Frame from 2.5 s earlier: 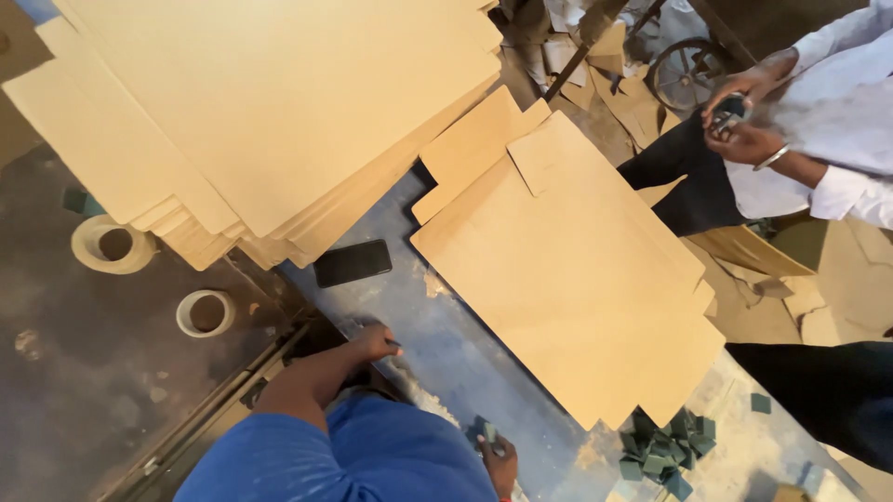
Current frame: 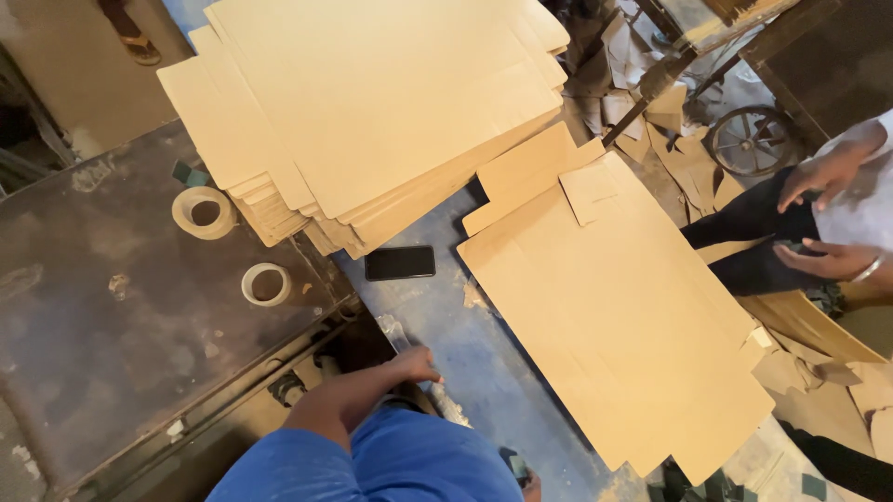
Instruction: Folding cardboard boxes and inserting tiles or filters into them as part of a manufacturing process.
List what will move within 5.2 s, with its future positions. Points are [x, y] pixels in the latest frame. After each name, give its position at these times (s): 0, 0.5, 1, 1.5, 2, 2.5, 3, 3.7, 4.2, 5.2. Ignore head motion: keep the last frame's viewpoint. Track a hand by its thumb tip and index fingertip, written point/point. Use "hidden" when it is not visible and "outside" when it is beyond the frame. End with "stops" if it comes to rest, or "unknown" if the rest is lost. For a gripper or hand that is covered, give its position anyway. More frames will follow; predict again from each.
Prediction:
stack of beige tiles: hidden hidden hidden hidden hidden [594, 260] [594, 260] [623, 298] [609, 294] [629, 303]
dark green corner protector: [438, 379] [441, 376] [435, 370] [438, 357] [442, 353] [485, 280] [476, 289] [492, 221] [484, 215] [479, 225]
dark green corner protector: hidden hidden hidden [510, 465] [520, 479] [603, 449] [600, 453] [672, 448] [667, 442] [671, 456]
left hand: [440, 383]/[425, 371] [443, 383]/[431, 365] [432, 381]/[427, 368] [436, 364]/[436, 346] [446, 351]/[440, 345] [485, 281]/[482, 277] [478, 285]/[473, 287] [493, 219]/[493, 222] [486, 213]/[490, 217] [479, 217]/[482, 220]

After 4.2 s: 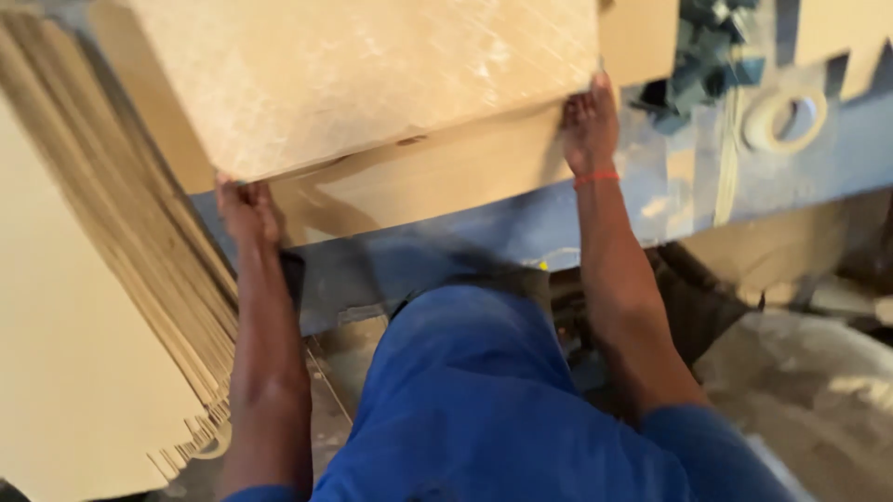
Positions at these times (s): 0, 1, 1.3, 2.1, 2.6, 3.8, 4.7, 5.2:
brown die-cut cardboard box: [384, 84] [384, 84] [384, 84] [406, 56] [415, 59] [387, 40] [403, 94] [450, 291]
stack of beige tiles: [377, 63] [398, 43] [416, 45] [401, 39] [401, 39] [399, 39] [411, 96] [444, 285]
dark green corner protector: [230, 180] [247, 181] [275, 165] [264, 172] hidden hidden hidden hidden
dark green corner protector: [597, 72] [608, 95] [622, 89] [626, 91] hidden hidden hidden hidden
left hand: [226, 176]/[234, 169] [234, 182]/[240, 173] [271, 170]/[269, 161] [267, 172]/[260, 170] [318, 163]/[272, 161] [253, 86]/[222, 66] [113, 160]/[146, 138] [363, 154]/[369, 159]
right hand: [608, 83]/[601, 76] [614, 98]/[613, 88] [627, 89]/[629, 79] [625, 92]/[640, 78] [601, 115]/[597, 96] [579, 103]/[594, 56] unknown

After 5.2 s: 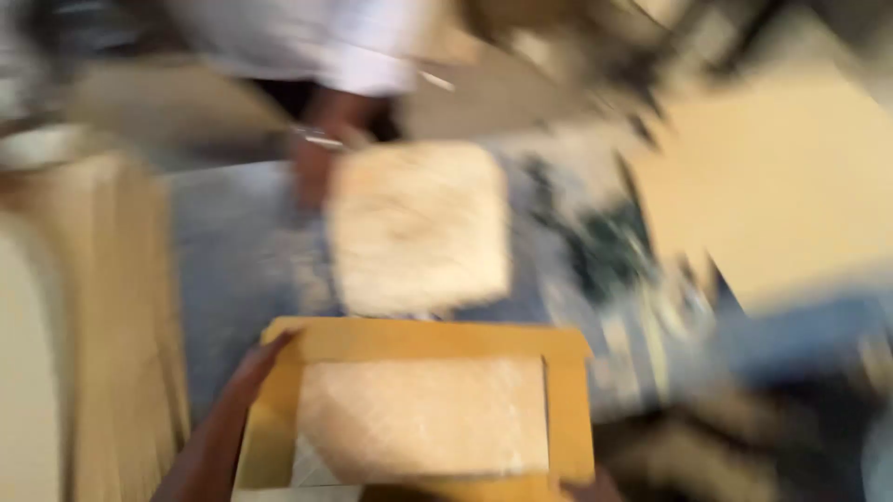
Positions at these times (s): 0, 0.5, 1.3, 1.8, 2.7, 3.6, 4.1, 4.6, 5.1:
brown die-cut cardboard box: [419, 416] [560, 349] [853, 449] [881, 453] [812, 427] outside outside outside outside
stack of beige tiles: [421, 418] [577, 365] [883, 453] outside [818, 427] outside outside outside outside
left hand: [294, 362]/[308, 364] [372, 285]/[376, 290] [696, 306]/[673, 297] [704, 317]/[683, 306] [702, 337]/[668, 306] [703, 316]/[684, 308] [667, 307]/[649, 300] [715, 325]/[704, 322] [764, 411]/[740, 403]
right hand: [560, 464]/[557, 431] [687, 437]/[700, 396] outside [765, 483]/outside [785, 495]/outside [773, 486]/outside [754, 481]/outside [796, 482]/outside outside

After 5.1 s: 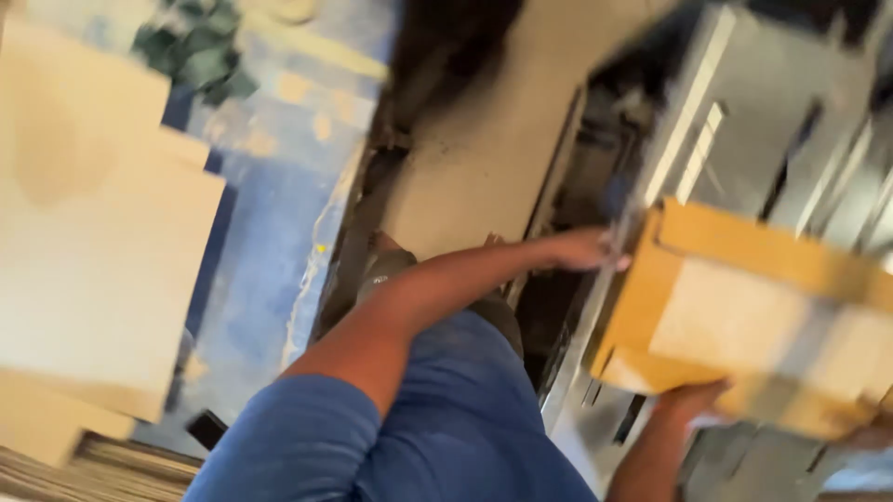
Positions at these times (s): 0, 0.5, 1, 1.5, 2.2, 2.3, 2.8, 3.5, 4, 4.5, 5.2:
brown die-cut cardboard box: [760, 321] [614, 258] hidden hidden hidden hidden hidden hidden hidden hidden hidden
stack of beige tiles: [774, 328] [619, 283] hidden hidden hidden hidden hidden hidden hidden hidden hidden
dark green corner protector: hidden hidden outside [196, 168] [197, 320] [195, 333] [115, 325] [105, 333] [161, 341] [154, 346] [203, 354]
dark green corner protector: hidden hidden outside [246, 145] [260, 257] [245, 274] [124, 326] [139, 304] [218, 219] [198, 149] [239, 187]
left hand: [616, 259]/[604, 252] [222, 99]/[199, 81] [168, 4]/outside [174, 169]/[173, 150] [195, 335]/[211, 309] [196, 349]/[206, 314] [137, 333]/[89, 323] [126, 341]/[89, 325] [151, 354]/[153, 344] [150, 358]/[159, 345] [197, 363]/[199, 349]
right hand: [728, 385]/[729, 379] [413, 164]/[422, 157] outside [257, 143]/[230, 143] [257, 262]/[264, 259] [232, 275]/[241, 265] [105, 325]/[118, 313] [133, 305]/[139, 293] [214, 226]/[223, 216] [192, 151]/[206, 149] [236, 179]/[241, 177]

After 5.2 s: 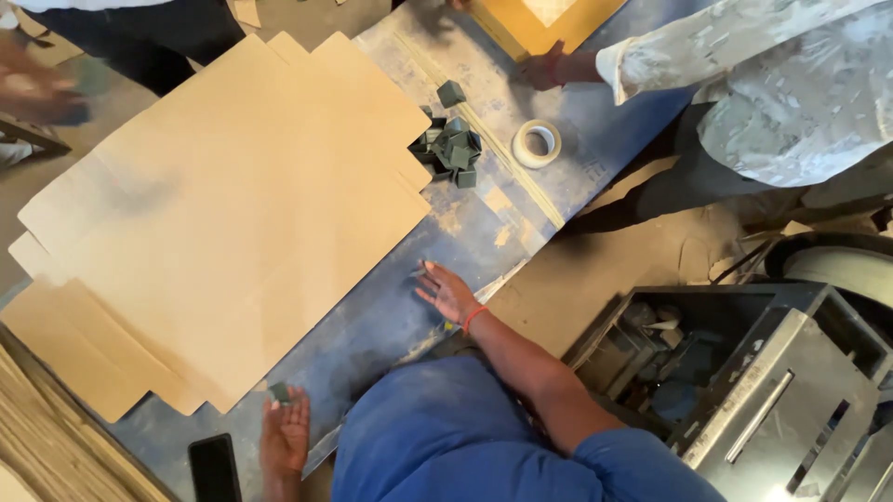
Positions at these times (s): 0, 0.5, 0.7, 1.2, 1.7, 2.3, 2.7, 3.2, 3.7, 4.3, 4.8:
stack of beige tiles: hidden hidden hidden hidden hidden hidden hidden [218, 252] [218, 252] [218, 252] [181, 217]
dark green corner protector: [280, 393] [247, 380] [262, 391] [318, 402] [268, 386] [267, 383] [317, 398] [319, 405] [315, 414] [191, 379] [202, 366]
dark green corner protector: [421, 266] [404, 231] [418, 253] [424, 299] [415, 256] [413, 235] [440, 280] [438, 282] [439, 276] [424, 172] [420, 175]
left hand: [275, 400]/[275, 385] [240, 386]/[254, 377] [258, 399]/[264, 386] [315, 398]/[305, 387] [267, 395]/[263, 382] [265, 389]/[264, 378] [327, 403]/[313, 397] [325, 407]/[282, 403] [307, 411]/[290, 405] [190, 377]/[185, 374] [198, 371]/[194, 369]
right hand: [430, 262]/[422, 258] [406, 230]/[401, 230] [426, 252]/[416, 248] [427, 299]/[429, 299] [421, 258]/[417, 253] [419, 238]/[413, 233] [441, 289]/[441, 285] [437, 287]/[439, 286] [440, 283]/[442, 275] [426, 176]/[426, 174] [420, 172]/[419, 181]

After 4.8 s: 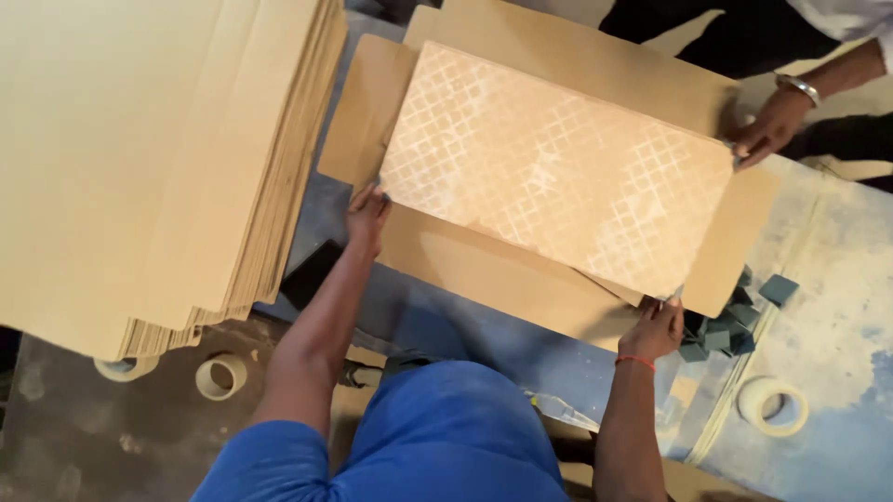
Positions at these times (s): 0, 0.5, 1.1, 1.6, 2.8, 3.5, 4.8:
brown die-cut cardboard box: [551, 174] [551, 174] [551, 192] [557, 188] [585, 180] [579, 168] [500, 449]
stack of beige tiles: [555, 170] [564, 174] [556, 182] [550, 169] [550, 169] [558, 173] [494, 424]
left hand: [375, 191]/[373, 184] [365, 191]/[365, 187] [367, 185]/[362, 180] [369, 184]/[366, 179] [388, 218]/[392, 190] [387, 20]/[423, 54] [495, 235]/[493, 234]
right hand: [676, 296]/[664, 298] [677, 302]/[678, 295] [672, 302]/[677, 315] [652, 308]/[676, 287] [653, 294]/[670, 283] [636, 279]/[670, 260] outside

